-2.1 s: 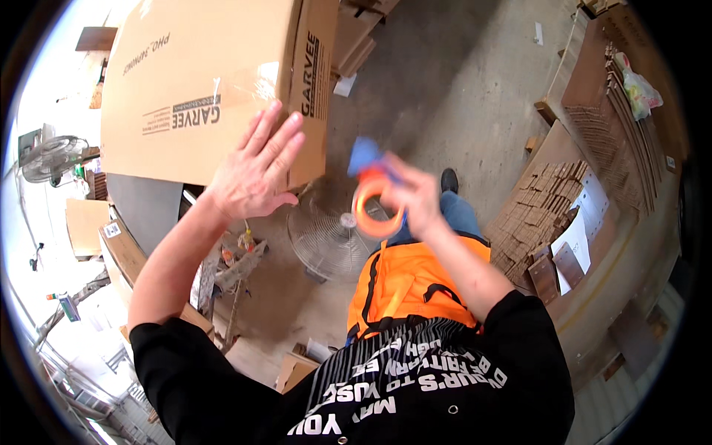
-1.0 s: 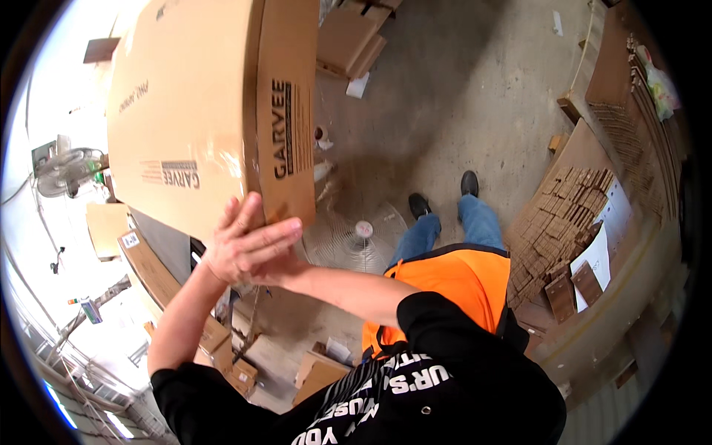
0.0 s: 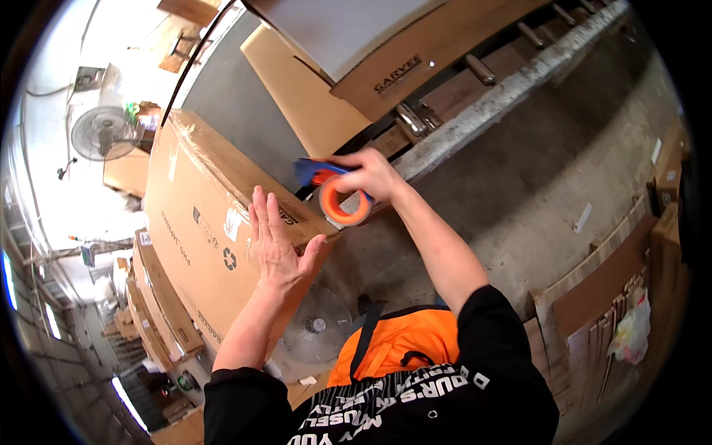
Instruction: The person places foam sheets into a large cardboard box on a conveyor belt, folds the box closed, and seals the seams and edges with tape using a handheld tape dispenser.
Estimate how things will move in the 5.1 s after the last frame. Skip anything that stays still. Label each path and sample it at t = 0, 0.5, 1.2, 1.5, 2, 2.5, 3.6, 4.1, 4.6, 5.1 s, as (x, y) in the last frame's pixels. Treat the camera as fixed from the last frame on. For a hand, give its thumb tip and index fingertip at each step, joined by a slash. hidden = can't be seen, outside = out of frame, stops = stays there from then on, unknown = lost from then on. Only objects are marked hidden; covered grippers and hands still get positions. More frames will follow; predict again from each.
blue and orange tape dispenser: (337, 191) (333, 329) (337, 318) (306, 240) (277, 246) (300, 291) (299, 234) (290, 331) (518, 262) (594, 180)
large Garvee cardboard box: (222, 228) (222, 211) (196, 241) (201, 248) (211, 250) (182, 272) (186, 244) (195, 234) outside outside
large Garvee cardboard box: (373, 61) (373, 61) (373, 61) (373, 61) (373, 61) (373, 61) (373, 61) (373, 61) (373, 61) outside
left hand: (319, 236)/(276, 196) (308, 240)/(309, 236) (265, 255)/(240, 232) (240, 323)/(222, 322) (239, 330)/(230, 323) (290, 282)/(267, 274) (301, 304)/(242, 263) (283, 293)/(270, 272) (291, 218)/(276, 206) (368, 109)/(334, 55)
right hand: (340, 186)/(326, 167) (354, 329)/(346, 319) (350, 322)/(324, 308) (366, 237)/(340, 216) (331, 237)/(318, 218) (327, 286)/(308, 256) (309, 233)/(300, 209) (302, 336)/(297, 324) (515, 257)/(534, 229) (579, 187)/(593, 171)

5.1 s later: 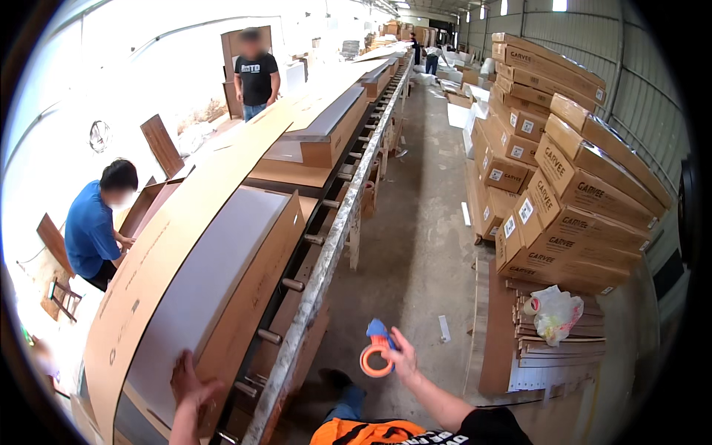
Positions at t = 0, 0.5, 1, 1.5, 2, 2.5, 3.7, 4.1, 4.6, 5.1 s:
blue and orange tape dispenser: (378, 348) (326, 196) hidden hidden hidden hidden (282, 202) (282, 202) (209, 225) (267, 266)
large Garvee cardboard box: (195, 295) (197, 274) (216, 251) (208, 275) (210, 260) (218, 242) (232, 228) (213, 250) (197, 258) (192, 296)
left hand: (219, 386)/(183, 353) (221, 404)/(180, 375) (249, 401)/(208, 380) (248, 396)/(216, 385) (247, 342)/(216, 303) (240, 355)/(212, 314) (257, 310)/(233, 270) (254, 312)/(232, 275) (257, 307)/(222, 280) (252, 306)/(220, 280)
right hand: (383, 352)/(392, 329) (331, 196)/(341, 192) (272, 249)/(260, 232) (273, 286)/(263, 278) (270, 298)/(262, 290) (259, 249)/(256, 244) (269, 250)/(266, 250) (284, 222)/(286, 221) (225, 238)/(222, 235) (287, 290)/(287, 284)

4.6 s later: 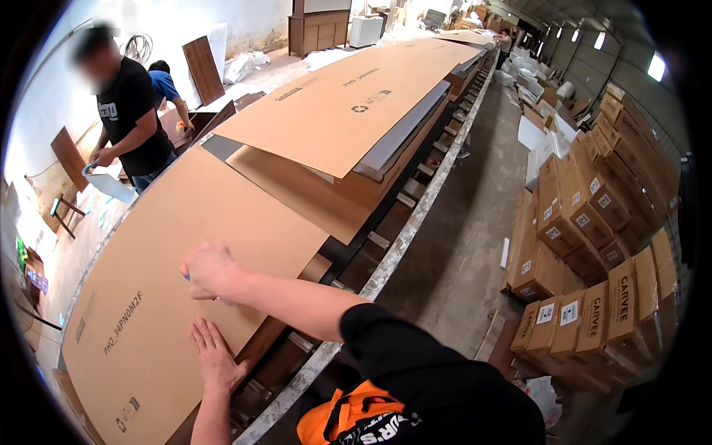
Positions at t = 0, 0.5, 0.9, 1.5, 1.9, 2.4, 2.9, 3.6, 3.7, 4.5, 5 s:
blue and orange tape dispenser: (189, 273) (263, 337) (177, 412) (207, 429) outside outside hidden outside outside (250, 339) (305, 369)
large Garvee cardboard box: (178, 289) (170, 334) (145, 366) (125, 388) (116, 401) (118, 410) (118, 441) (118, 441) (118, 441) (158, 361) (135, 373)
left hand: (245, 361)/(207, 323) (240, 362)/(204, 326) (191, 433)/(167, 407) (190, 434)/(170, 414) outside outside outside unknown
right hand: (212, 288)/(209, 279) (284, 359)/(285, 349) (197, 406)/(176, 380) (227, 432)/(221, 413) outside outside outside outside outside (289, 333)/(260, 334) (330, 360)/(304, 349)

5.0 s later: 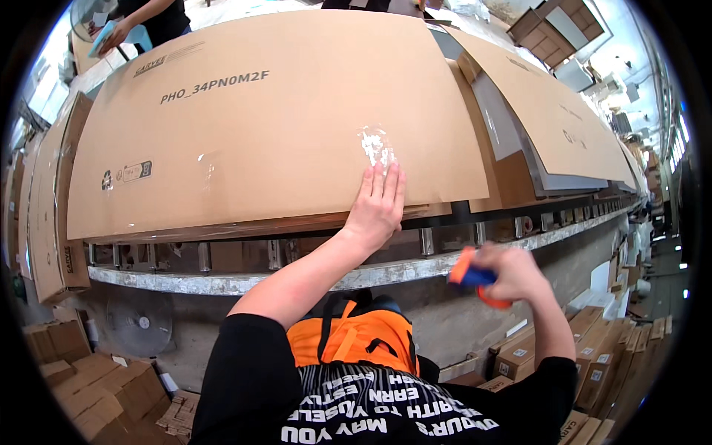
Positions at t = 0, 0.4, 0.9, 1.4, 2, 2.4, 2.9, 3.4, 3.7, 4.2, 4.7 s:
blue and orange tape dispenser: (478, 278) (350, 137) (350, 137) (350, 137) (350, 137) (350, 137) (195, 298) (415, 246) (390, 351) (298, 377) (261, 382)
large Garvee cardboard box: (278, 128) (286, 99) (244, 136) (271, 205) (295, 320) (287, 289) (223, 261) (230, 272) (226, 286) (193, 306) (200, 292)
left hand: (396, 224)/(400, 176) (273, 220)/(249, 192) (259, 236)/(245, 208) (206, 282)/(179, 258) (281, 370)/(274, 347) (276, 375)/(256, 356) (325, 343)/(324, 313) (316, 352)/(316, 322) (299, 355)/(299, 328) (198, 380)/(173, 357) (203, 375)/(180, 355)
right hand: (488, 287)/(472, 261) (367, 73)/(362, 66) (373, 22)/(378, 30) (426, 102)/(432, 105) (413, 317)/(429, 296) (405, 307)/(386, 296) (182, 333)/(221, 295) (407, 327)/(419, 277) (391, 376)/(396, 360) (284, 422)/(277, 407) (240, 399)/(242, 389)

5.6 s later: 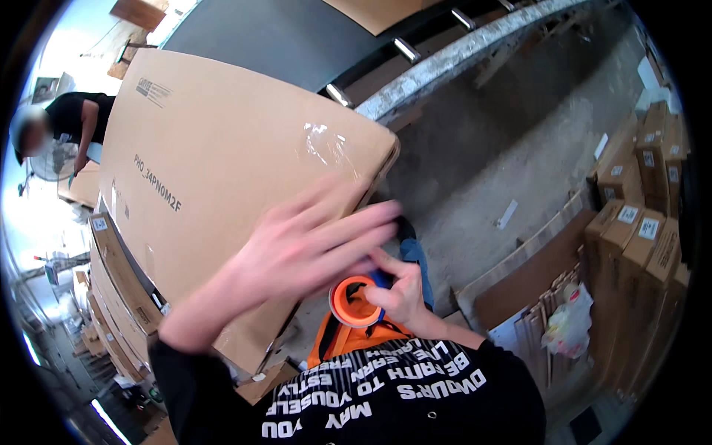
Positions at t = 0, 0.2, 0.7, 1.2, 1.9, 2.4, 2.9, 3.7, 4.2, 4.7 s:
blue and orange tape dispenser: (358, 296) (347, 288) (258, 397) (280, 399) (292, 370) (250, 374) (413, 295) (372, 195) (331, 261) (324, 211)
large Garvee cardboard box: (234, 184) (231, 206) (202, 276) (201, 285) (222, 268) (209, 243) (215, 222) (170, 196) (175, 197) (159, 230)
left hand: (366, 265)/(385, 226) (373, 187)/(364, 180) (273, 345)/(272, 335) (256, 349)/(264, 338) (249, 345)/(251, 344) (255, 348)/(264, 331) (335, 217)/(316, 160) (312, 207)/(300, 194) (309, 198)/(300, 192) (246, 301)/(217, 294)
right hand: (370, 290)/(361, 251) (366, 290)/(362, 242) (272, 392)/(271, 375) (287, 378)/(284, 360) (303, 343)/(302, 321) (261, 375)/(248, 360) (413, 297)/(423, 271) (395, 200)/(359, 184) (349, 278)/(326, 254) (379, 211)/(349, 161)

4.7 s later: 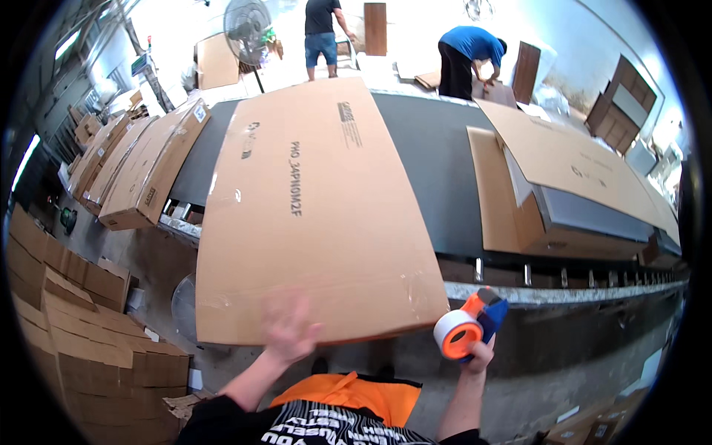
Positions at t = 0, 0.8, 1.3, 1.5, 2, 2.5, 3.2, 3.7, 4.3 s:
blue and orange tape dispenser: (469, 325) (182, 271) (289, 145) (288, 151) stops
large Garvee cardboard box: (317, 211) (262, 177) (258, 168) (261, 166) (251, 171) (230, 177) (267, 200) (253, 236) (254, 236)
left hand: (317, 325)/(305, 298) (167, 194)/(161, 194) (224, 250)/(214, 242) (209, 250)/(204, 250) (193, 233)/(192, 229) (190, 186)/(178, 185) (190, 247)/(179, 240) (166, 270)/(159, 254) (214, 310)/(196, 281)
right hand: (472, 346)/(475, 310) (200, 281)/(201, 274) (305, 145)/(322, 149) (383, 149)/(414, 151) (443, 186)/(442, 184) (231, 311)/(231, 296) (348, 141)/(361, 154) (335, 252)/(346, 264) (319, 294)/(363, 284)

